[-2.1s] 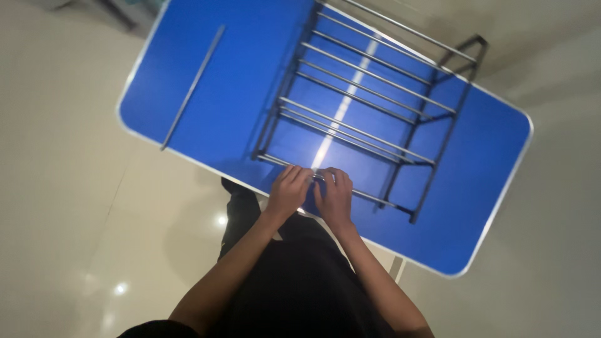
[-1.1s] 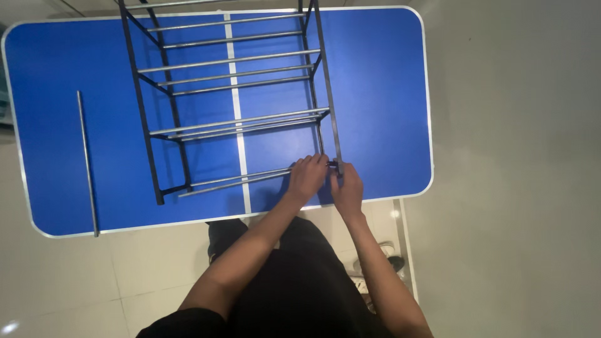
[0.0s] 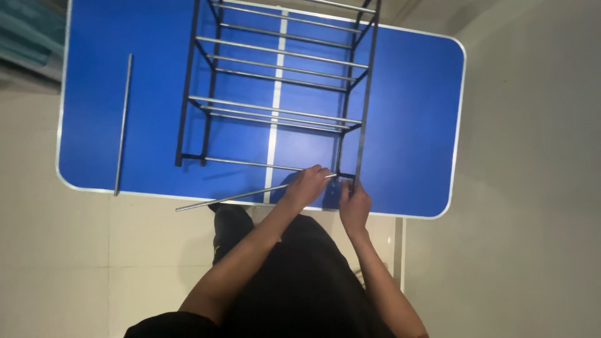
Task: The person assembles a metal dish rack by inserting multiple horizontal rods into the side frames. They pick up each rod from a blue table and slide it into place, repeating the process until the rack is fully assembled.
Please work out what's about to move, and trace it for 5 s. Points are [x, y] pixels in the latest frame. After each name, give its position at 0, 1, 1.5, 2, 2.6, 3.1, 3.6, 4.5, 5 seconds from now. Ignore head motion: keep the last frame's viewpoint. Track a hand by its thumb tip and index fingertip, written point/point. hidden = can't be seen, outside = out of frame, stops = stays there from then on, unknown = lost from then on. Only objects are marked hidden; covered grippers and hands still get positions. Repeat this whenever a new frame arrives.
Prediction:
silver metal rod: [124, 125] [124, 125] [124, 125] [124, 125] [103, 149] [98, 153] [91, 145] [87, 152] [72, 156]
silver metal rod: [256, 192] [167, 201] [115, 184] [34, 184] [63, 154] [67, 146] [67, 144] [74, 151] [65, 156]
left hand: [328, 181]/[327, 176] [246, 171]/[242, 169] [163, 169]/[157, 167] [89, 185]/[84, 179] [102, 173]/[98, 166] [106, 173]/[101, 165] [107, 167]/[100, 160] [115, 166]/[109, 162] [107, 174]/[102, 169]
right hand: [344, 181]/[346, 183] [259, 165]/[256, 160] [180, 157]/[170, 149] [105, 159]/[89, 147] [115, 172]/[115, 161] [113, 170]/[113, 155] [112, 172]/[115, 157] [119, 175]/[117, 150] [142, 190]/[143, 165]

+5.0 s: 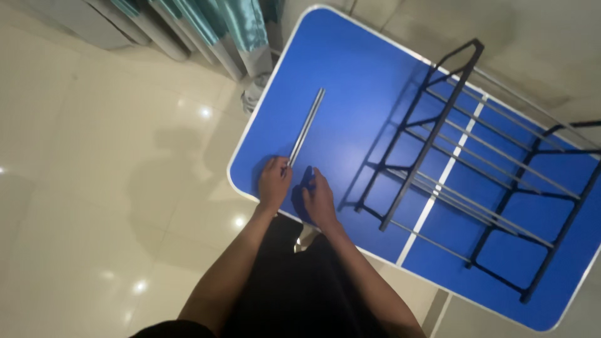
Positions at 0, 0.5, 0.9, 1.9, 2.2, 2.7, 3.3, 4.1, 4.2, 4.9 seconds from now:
silver metal rod: [295, 147] [302, 131] stops
silver metal rod: [299, 148] [305, 133] stops
silver metal rod: [413, 234] [413, 234] [413, 234] [411, 222] [410, 222] [411, 225] [412, 226] [410, 216] [412, 216] [399, 221]
left hand: [289, 167]/[287, 160] [334, 185]/[335, 177] [361, 196]/[358, 184] [359, 200]/[357, 190] [359, 201]/[356, 191] [358, 200]/[355, 191] [358, 201]/[356, 192] [415, 215]/[420, 208] [426, 220]/[431, 213] [470, 252]/[478, 246]
right hand: [305, 191]/[316, 169] [348, 214]/[350, 202] [385, 206]/[385, 198] [366, 194]/[365, 189] [363, 195]/[364, 191] [361, 198]/[362, 194] [366, 204]/[367, 194] [425, 231]/[433, 220] [435, 234]/[443, 225] [475, 257]/[480, 251]

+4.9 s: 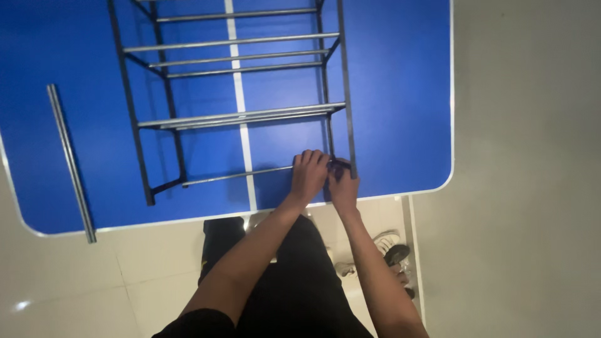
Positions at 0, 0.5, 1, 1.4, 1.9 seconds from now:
silver metal rod: [256, 172] [257, 178] [251, 182] [242, 196] [187, 206]
left hand: [324, 167]/[327, 158] [326, 167]/[328, 163] [326, 167]/[321, 165] [314, 167]/[313, 162] [263, 167]/[258, 163]
right hand: [331, 169]/[334, 160] [333, 170]/[336, 163] [329, 171]/[332, 164] [321, 177]/[324, 176] [273, 159]/[271, 155]

